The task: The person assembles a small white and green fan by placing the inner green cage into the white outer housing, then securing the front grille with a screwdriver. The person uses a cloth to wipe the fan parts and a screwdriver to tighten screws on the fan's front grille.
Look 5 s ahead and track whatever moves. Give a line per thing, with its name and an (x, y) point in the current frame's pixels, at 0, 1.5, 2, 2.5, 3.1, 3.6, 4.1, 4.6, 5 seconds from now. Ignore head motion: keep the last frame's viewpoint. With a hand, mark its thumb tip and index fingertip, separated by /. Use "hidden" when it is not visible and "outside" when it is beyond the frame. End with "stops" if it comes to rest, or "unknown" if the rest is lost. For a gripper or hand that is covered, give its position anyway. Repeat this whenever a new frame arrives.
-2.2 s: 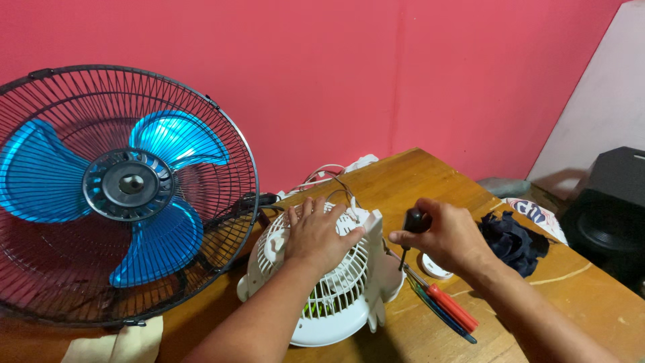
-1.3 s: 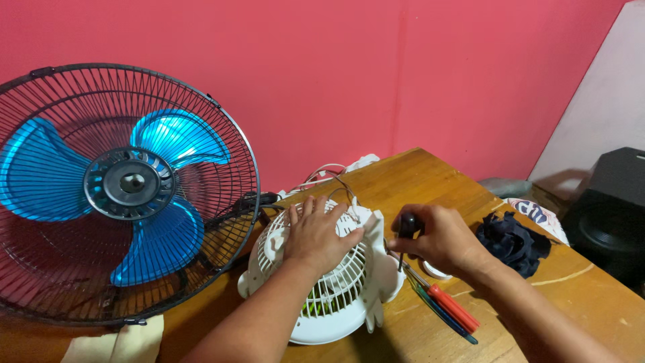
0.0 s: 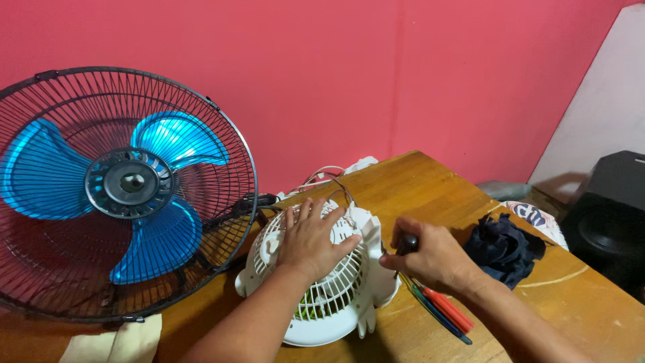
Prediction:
black-handled screwdriver: (405, 247) (404, 256) (393, 252) (393, 251) (457, 183) (440, 250) (436, 243) (418, 233) (417, 232)
left hand: (358, 239)/(340, 207) (371, 233)/(347, 204) (371, 236)/(347, 207) (371, 235)/(347, 206) (372, 241)/(350, 208) (375, 246)/(356, 210) (372, 262)/(364, 224) stops
right hand: (383, 262)/(400, 249) (386, 275)/(397, 260) (377, 267)/(389, 251) (379, 267)/(393, 247) (439, 193)/(446, 192) (440, 267)/(439, 244) (429, 259)/(432, 248) (394, 242)/(400, 235) (393, 242)/(400, 234)

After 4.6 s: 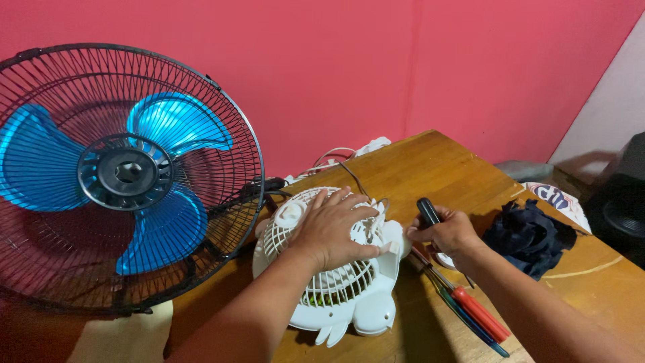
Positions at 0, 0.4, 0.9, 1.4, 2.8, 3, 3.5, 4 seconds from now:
black-handled screwdriver: (434, 223) (433, 221) (432, 223) (439, 233) (448, 214) (450, 194) (434, 199) (417, 201)
right hand: (408, 232)/(415, 225) (407, 232)/(415, 223) (407, 235)/(416, 226) (415, 233)/(423, 225) (433, 191)/(432, 200) (444, 173)/(443, 190) (422, 192)/(430, 200) (398, 210)/(409, 205)

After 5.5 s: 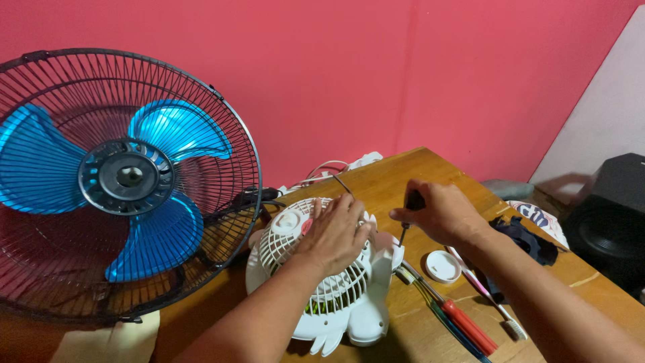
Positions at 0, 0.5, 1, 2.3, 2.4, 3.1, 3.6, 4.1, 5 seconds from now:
right hand: (393, 216)/(412, 206) (402, 225)/(419, 215) (401, 220)/(420, 213) (394, 221)/(406, 219) (397, 222)/(417, 221) (397, 225)/(401, 219) (395, 217)/(410, 213) (399, 211)/(415, 209) (395, 218)/(406, 211)

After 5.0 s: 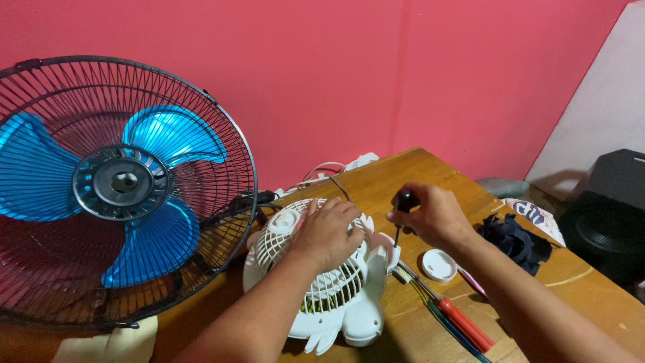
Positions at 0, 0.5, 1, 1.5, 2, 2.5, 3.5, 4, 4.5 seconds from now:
black-handled screwdriver: (403, 209) (407, 212) (409, 212) (406, 208) (407, 208) (410, 201) (398, 240) stops
left hand: (359, 232)/(358, 215) (359, 231)/(358, 214) (360, 230)/(359, 214) (358, 232)/(358, 214) (360, 231)/(358, 214) (358, 231)/(357, 215) (359, 231)/(358, 213) (355, 230)/(353, 208) (355, 222)/(348, 202)
right hand: (390, 216)/(401, 208) (389, 220)/(404, 219) (391, 220)/(414, 218) (390, 215)/(401, 213) (393, 217)/(408, 206) (396, 197)/(413, 198) (386, 250)/(379, 229) (387, 251)/(377, 233) (389, 248)/(383, 231)

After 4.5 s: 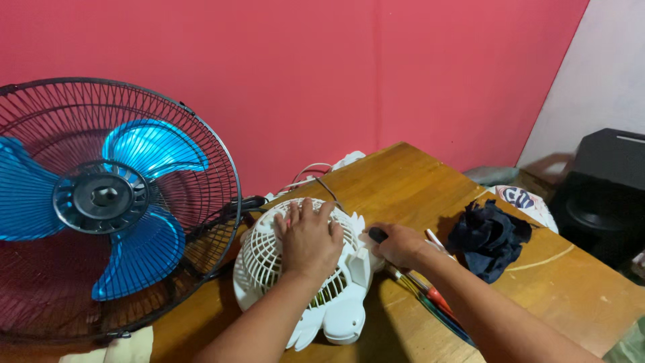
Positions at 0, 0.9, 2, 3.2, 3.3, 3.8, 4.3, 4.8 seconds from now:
small white and green fan: (304, 270) (312, 264) (320, 258) (319, 262) stops
black-handled screwdriver: (382, 238) (399, 263) (411, 247) (418, 216) (420, 208) (408, 214) (396, 211) (387, 217)
left hand: (336, 225)/(329, 206) (351, 222)/(337, 200) (359, 216)/(349, 208) (344, 212)/(339, 213) stops
right hand: (374, 248)/(368, 232) (383, 273)/(385, 253) (407, 251)/(412, 248) (398, 202)/(402, 213) (410, 196)/(418, 210) (393, 220)/(406, 211) (382, 218)/(397, 207) (377, 224)/(382, 199)

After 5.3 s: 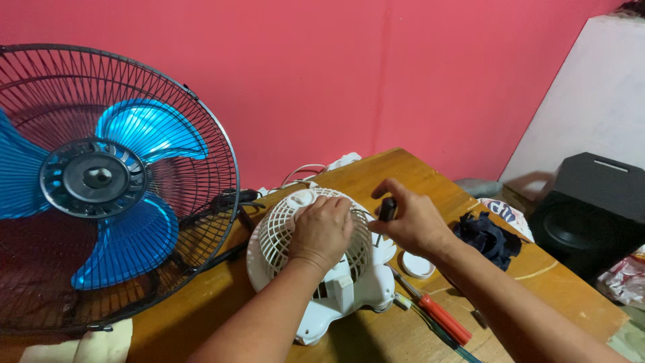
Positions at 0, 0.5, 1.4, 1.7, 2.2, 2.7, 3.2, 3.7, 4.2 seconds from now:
right hand: (369, 226)/(380, 204) (372, 231)/(377, 223) (366, 223)/(384, 218) (367, 221)/(382, 218) (371, 222)/(384, 211) (371, 225)/(390, 214) (365, 223)/(377, 207) (368, 226)/(373, 220) (367, 230)/(365, 221)

